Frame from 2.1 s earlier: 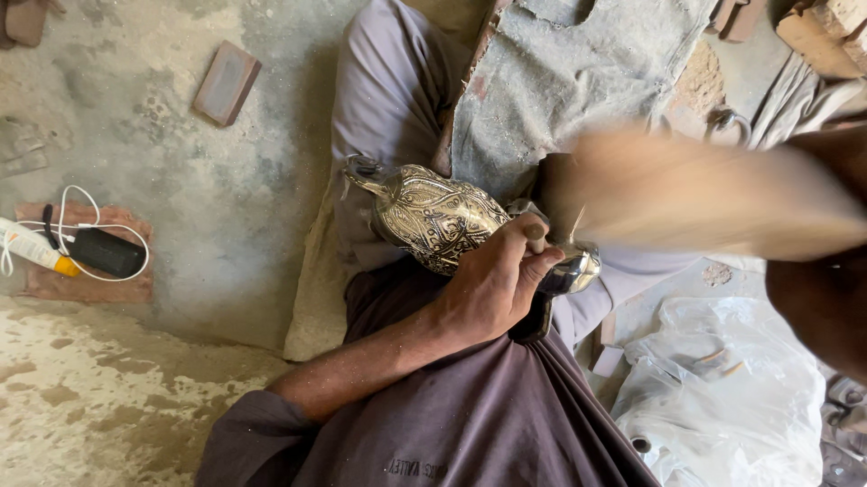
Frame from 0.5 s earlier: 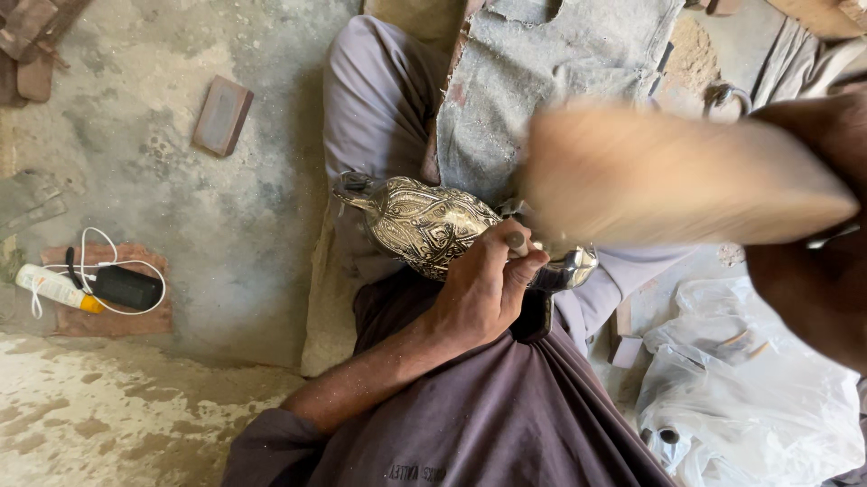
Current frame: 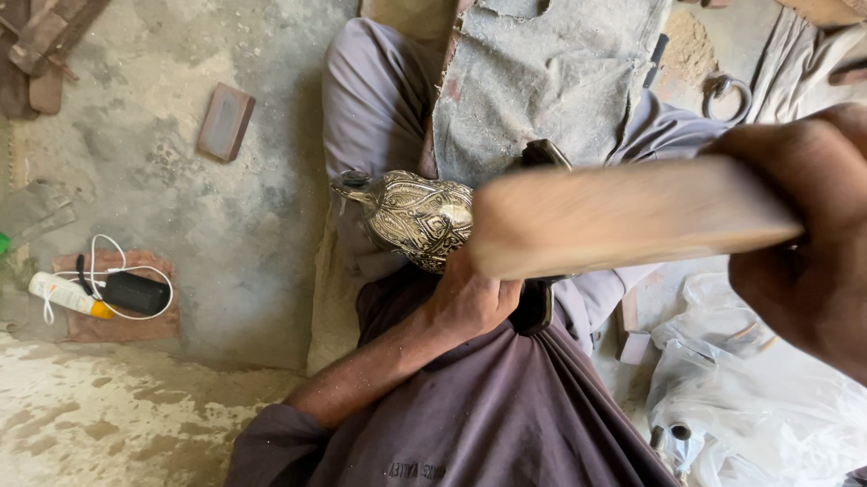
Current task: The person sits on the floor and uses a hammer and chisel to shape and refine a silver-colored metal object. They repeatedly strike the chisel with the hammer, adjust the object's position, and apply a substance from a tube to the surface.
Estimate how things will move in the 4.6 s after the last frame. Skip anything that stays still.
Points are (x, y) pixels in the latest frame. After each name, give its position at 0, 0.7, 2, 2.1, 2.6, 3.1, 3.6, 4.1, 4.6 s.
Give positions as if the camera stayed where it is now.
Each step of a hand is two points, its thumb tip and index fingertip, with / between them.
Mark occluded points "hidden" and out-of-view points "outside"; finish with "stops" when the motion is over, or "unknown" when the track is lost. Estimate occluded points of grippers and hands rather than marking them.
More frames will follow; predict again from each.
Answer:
wooden mallet stick: (643, 216) (682, 270) (595, 222) (582, 200) (635, 227) (652, 238) (664, 237) (676, 223) (589, 275)
small engraving chisel: (495, 228) (461, 219) (505, 232) (508, 223) hidden hidden hidden (356, 208) hidden
engraved silver animal figurine: (444, 223) (460, 233) (457, 218) (451, 217) (474, 227) stops
left hand: (534, 264)/(525, 240) (489, 240)/(479, 213) (523, 244)/(514, 233) (526, 241)/(515, 228) (539, 243)/(532, 218) (545, 253)/(543, 229) (542, 259)/(544, 233) (382, 210)/(356, 183) (191, 76)/(153, 47)
right hand: (754, 221)/(728, 148) (751, 315)/(748, 257) (719, 224)/(693, 193) (729, 226)/(692, 193) (766, 238)/(735, 190) (766, 253)/(752, 224) (760, 284)/(757, 258) (625, 250)/(664, 246) (562, 290)/(602, 286)

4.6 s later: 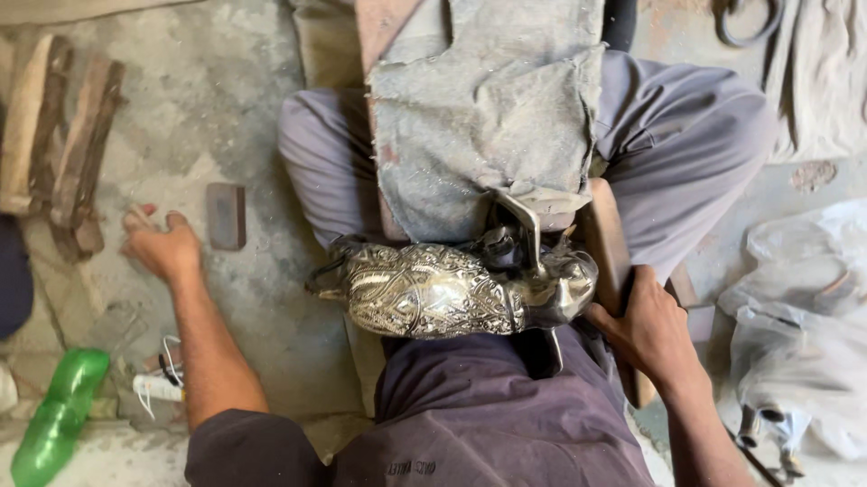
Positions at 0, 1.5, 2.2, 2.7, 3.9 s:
small engraving chisel: hidden (637, 144) (600, 212) (594, 171) (588, 133)
rectangular sharpening stone: (226, 216) (226, 216) (566, 182) (572, 168) (563, 146)
left hand: (172, 202)/(133, 189) (612, 124)/(612, 109) (519, 134)/(575, 64) (510, 71)/(569, 29) (511, 46)/(552, 16)
right hand: (587, 302)/(636, 284) (640, 150)/(648, 110) (593, 235)/(607, 199) (591, 200)/(598, 171) (586, 151)/(596, 131)

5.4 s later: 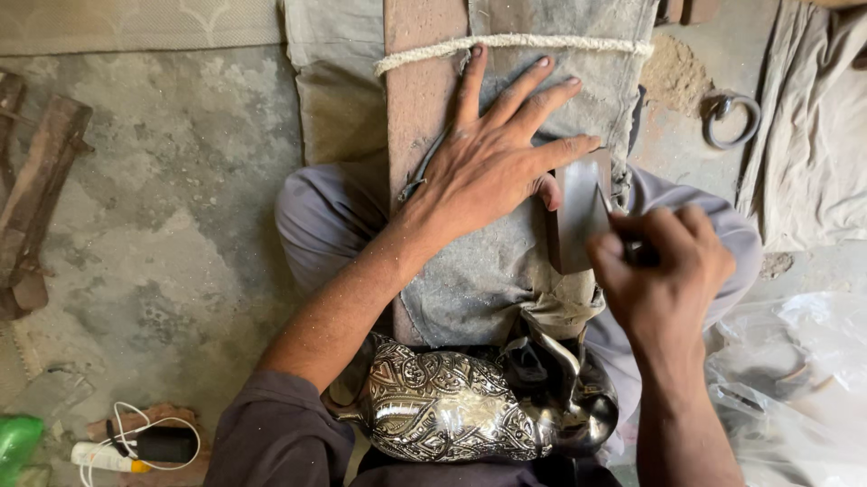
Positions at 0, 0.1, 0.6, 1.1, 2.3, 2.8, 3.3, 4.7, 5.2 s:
small engraving chisel: (614, 227) (614, 222) (617, 262) (612, 272) (624, 190) (620, 184) (620, 297) (612, 268) (609, 287)
left hand: (544, 162)/(587, 151) (547, 162)/(588, 150) (549, 165)/(587, 155) (553, 166)/(587, 154) (558, 167)/(591, 148) (559, 188)/(589, 150) (552, 202)/(584, 166) (564, 195)/(603, 163) (563, 198)/(603, 162)
right hand: (618, 241)/(620, 235) (616, 246)/(622, 238) (619, 262)/(623, 253) (617, 275)/(619, 264) (635, 229)/(635, 224) (627, 217)/(633, 215) (619, 313)/(629, 288) (608, 254)/(607, 253) (613, 279)/(612, 273)

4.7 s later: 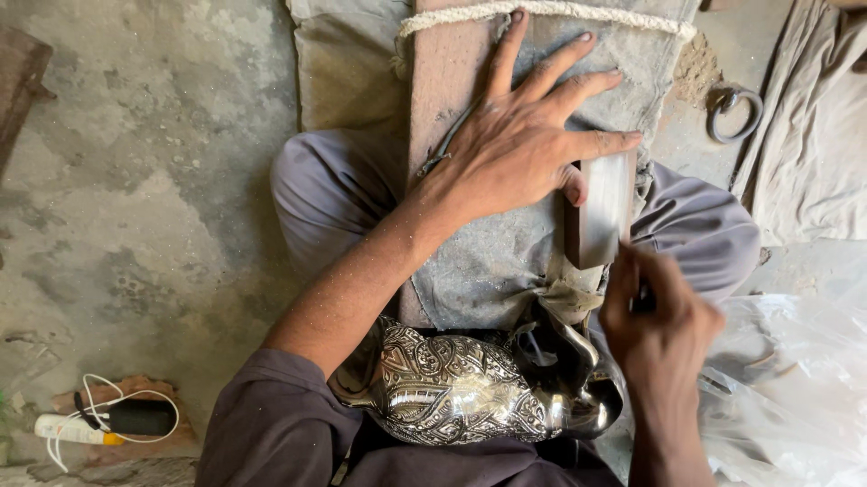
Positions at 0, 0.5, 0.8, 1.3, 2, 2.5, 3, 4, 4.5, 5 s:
small engraving chisel: (629, 257) (622, 275) (644, 211) (635, 241) (618, 283) (616, 286) (615, 280) (637, 207) (638, 181) (634, 183)
right hand: (626, 242)/(625, 242) (627, 268)/(625, 262) (640, 232)/(634, 225) (637, 235)/(632, 230) (619, 296)/(629, 270) (615, 304)/(629, 276) (622, 279)/(630, 263) (634, 221)/(635, 214) (641, 210)/(638, 205) (635, 216)/(633, 208)

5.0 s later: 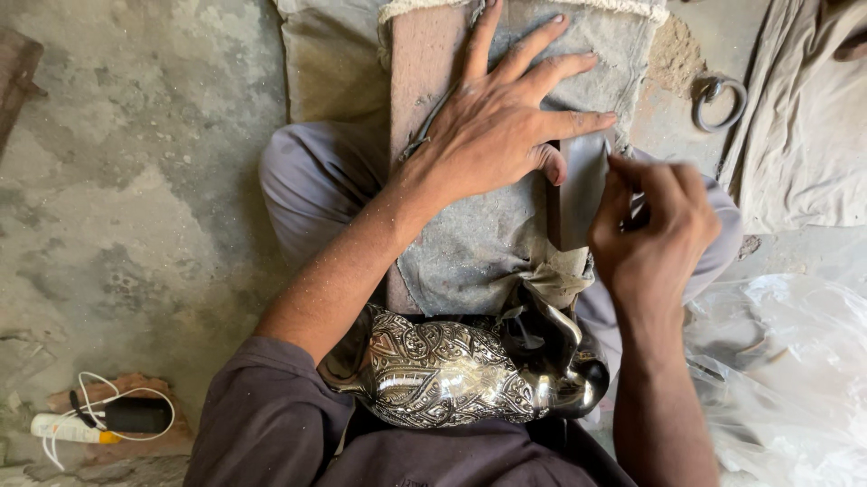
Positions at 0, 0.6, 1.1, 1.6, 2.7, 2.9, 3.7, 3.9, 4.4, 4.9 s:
wooden mallet stick: (581, 318) (581, 318) (581, 318) (581, 318) (581, 318) (581, 318) (581, 318) (581, 318) (581, 318) (641, 321)
small engraving chisel: (615, 165) (572, 280) (597, 356) (605, 376) (590, 374) (630, 347) (678, 385) (667, 378) (566, 459) (442, 419)
rectangular sharpening stone: (583, 187) (594, 197) (611, 212) (611, 212) (611, 212) (613, 229) (235, 102) (214, 215) (228, 249) (228, 249)
left hand: (560, 169)/(603, 128) (698, 162)/(759, 78) (621, 353)/(624, 320) (639, 372)/(668, 350) (627, 371)/(632, 345) (593, 250)/(641, 226) (250, 151)/(199, 82) (233, 232)/(185, 193) (341, 372)/(330, 357) (448, 424)/(446, 391)
right hand: (617, 197)/(615, 190) (564, 268)/(557, 243) (590, 325)/(592, 292) (600, 337)/(602, 304) (590, 336)/(594, 314) (644, 350)/(657, 328) (700, 385)/(740, 375) (704, 392)/(733, 392) (629, 486)/(633, 474) (568, 351)/(579, 327)

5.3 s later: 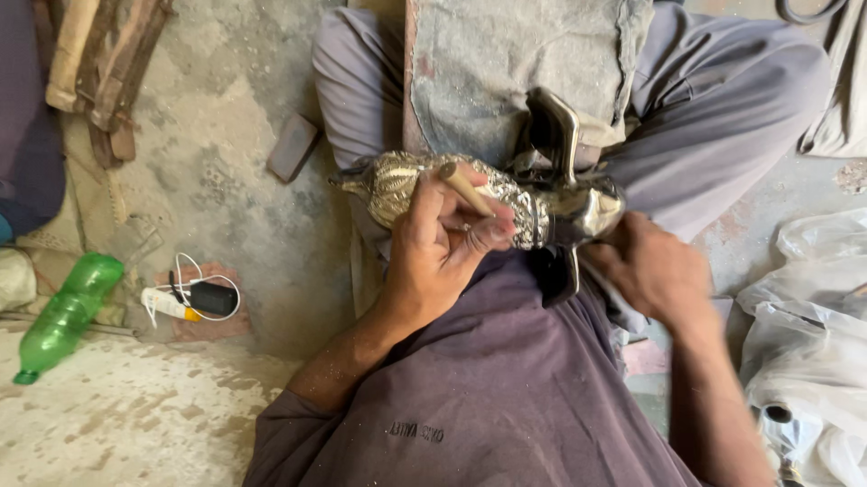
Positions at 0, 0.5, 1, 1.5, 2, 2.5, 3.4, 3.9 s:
wooden mallet stick: (781, 250) outside (704, 174) (643, 225) (632, 258) (636, 241) (639, 239) (645, 269)
small engraving chisel: (474, 198) (521, 235) (512, 223) hidden hidden hidden hidden hidden
left hand: (509, 223)/(487, 177) (554, 243)/(528, 223) (541, 231)/(529, 206) (534, 234)/(528, 216) (525, 236)/(532, 220) (525, 240)/(520, 211) (525, 240)/(526, 224) (534, 259)/(530, 234)
right hand: (606, 246)/(626, 237) (832, 252)/(837, 253) (782, 219)/(821, 152) (781, 230)/(774, 169) (772, 270)/(755, 192) (770, 285)/(768, 203) (768, 244)/(765, 192) (756, 254)/(769, 201)

